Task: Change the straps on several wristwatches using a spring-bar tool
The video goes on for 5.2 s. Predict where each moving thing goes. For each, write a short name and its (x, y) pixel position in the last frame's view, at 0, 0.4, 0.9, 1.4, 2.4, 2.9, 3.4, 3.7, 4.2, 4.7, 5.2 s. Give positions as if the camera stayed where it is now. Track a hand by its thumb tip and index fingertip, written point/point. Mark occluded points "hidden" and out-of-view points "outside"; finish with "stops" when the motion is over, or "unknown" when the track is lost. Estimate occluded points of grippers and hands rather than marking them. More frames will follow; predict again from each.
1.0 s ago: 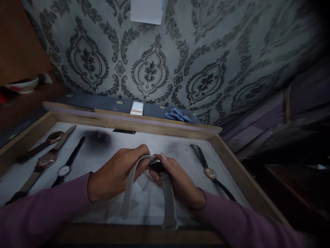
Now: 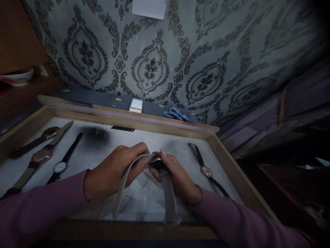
left hand: (148, 160)/(147, 166) (149, 161)/(148, 167) (146, 161)/(145, 167) (142, 161)/(142, 170) (144, 161)/(145, 163) (142, 164)/(142, 168) (146, 163)/(145, 165) (146, 161)/(146, 163) (147, 163)/(148, 164) (146, 163)/(147, 165) (145, 163)/(145, 166)

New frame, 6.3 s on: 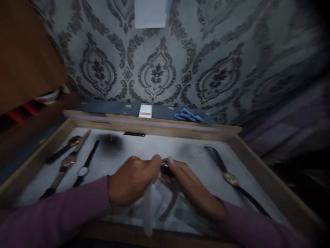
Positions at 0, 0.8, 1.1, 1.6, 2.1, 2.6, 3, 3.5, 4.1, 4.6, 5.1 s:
smartwatch with grey strap: (165, 169) (167, 168) (167, 166) (166, 166) (169, 167) (168, 168) (167, 168) (167, 167) (165, 166) (164, 172) (169, 163)
left hand: (156, 171)/(159, 176) (158, 168)/(157, 173) (160, 166)/(157, 172) (161, 162)/(156, 170) (160, 164)/(158, 170) (159, 169)/(157, 173) (158, 169)/(157, 176) (154, 172)/(158, 176) (155, 171)/(156, 176) (160, 177)/(157, 181) (159, 168)/(163, 162)
right hand: (167, 157)/(169, 181) (170, 152)/(168, 180) (168, 155)/(164, 175) (169, 155)/(163, 176) (170, 157)/(162, 171) (170, 160)/(160, 172) (170, 161)/(158, 173) (168, 160)/(164, 176) (167, 160)/(166, 179) (166, 164)/(165, 183) (166, 149)/(164, 169)

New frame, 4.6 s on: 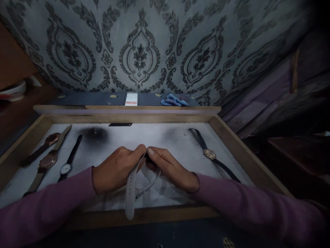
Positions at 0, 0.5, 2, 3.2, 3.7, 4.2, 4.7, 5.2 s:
smartwatch with grey strap: (147, 156) (153, 148) (208, 135) (186, 133) (193, 135) (198, 133) (200, 133) (201, 135)
left hand: (144, 162)/(141, 166) (143, 154)/(147, 148) (178, 154)/(173, 144) (184, 130)/(184, 122) (183, 133)/(185, 125) (197, 126)/(190, 130) (207, 136)/(203, 137) (208, 138)/(200, 138)
right hand: (147, 149)/(149, 166) (150, 135)/(148, 153) (219, 137)/(211, 134) (194, 140)/(193, 134) (196, 146)/(194, 135) (214, 126)/(213, 114) (207, 126)/(195, 117) (211, 120)/(198, 123)

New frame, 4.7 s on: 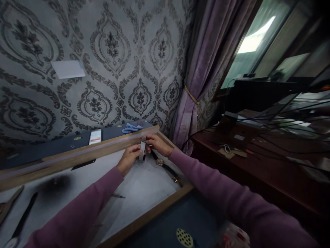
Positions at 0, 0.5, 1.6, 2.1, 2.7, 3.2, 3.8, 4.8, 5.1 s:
smartwatch with grey strap: (143, 150) (142, 152) (141, 153) (141, 154) (141, 155) (140, 154) (137, 160) (133, 162) (130, 164)
left hand: (145, 151)/(145, 152) (144, 153)/(142, 154) (141, 150)/(141, 153) (140, 151)/(140, 154) (141, 153)/(141, 156) (136, 155)/(136, 154) (130, 161)/(133, 158) (125, 169)/(124, 168) (127, 167)/(125, 165)
right hand: (146, 144)/(138, 140) (144, 140)/(141, 143) (141, 143)/(141, 146) (140, 144)/(141, 147) (140, 143)/(138, 149) (146, 147)/(138, 147) (145, 159)/(137, 155) (137, 164)/(137, 163) (135, 160)/(136, 163)

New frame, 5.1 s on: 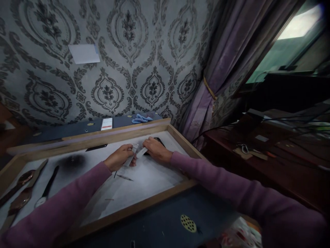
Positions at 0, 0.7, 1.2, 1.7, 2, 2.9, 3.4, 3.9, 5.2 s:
smartwatch with grey strap: (140, 152) (135, 148) (134, 145) (136, 146) (139, 150) (138, 151) (139, 153) (137, 149) (136, 145)
left hand: (137, 154)/(136, 152) (136, 147)/(132, 149) (127, 143)/(124, 153) (127, 149)/(125, 156) (126, 152)/(125, 162) (123, 152)/(126, 158) (121, 161)/(127, 162) (127, 153)/(128, 159) (127, 146)/(125, 155)
right hand: (145, 149)/(145, 152) (135, 142)/(134, 147) (133, 147)/(132, 145) (137, 150)/(131, 143) (141, 153)/(133, 143) (146, 155)/(134, 147) (148, 158)/(134, 150) (136, 151)/(135, 151) (136, 142)/(133, 148)

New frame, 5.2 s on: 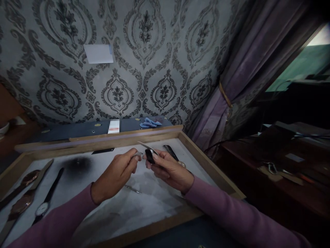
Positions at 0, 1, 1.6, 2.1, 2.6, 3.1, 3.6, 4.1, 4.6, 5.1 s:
smartwatch with grey strap: (149, 156) (146, 158) (145, 159) (145, 160) (144, 162) (142, 162) (146, 163) (144, 161) (138, 154) (139, 161)
left hand: (139, 156)/(136, 166) (132, 160)/(136, 164) (131, 163)/(136, 166) (131, 164)/(136, 165) (132, 160)/(135, 164) (138, 165)/(147, 162) (137, 167)/(147, 161) (139, 164)/(141, 170) (125, 164)/(138, 161) (139, 157)/(133, 160)
right hand: (151, 154)/(145, 158) (145, 162)/(146, 167) (147, 162)/(148, 171) (146, 163)/(148, 172) (146, 159)/(141, 170) (145, 161)/(146, 173) (143, 172)/(143, 162) (148, 152)/(140, 162) (142, 148)/(136, 155) (140, 155)/(138, 159)

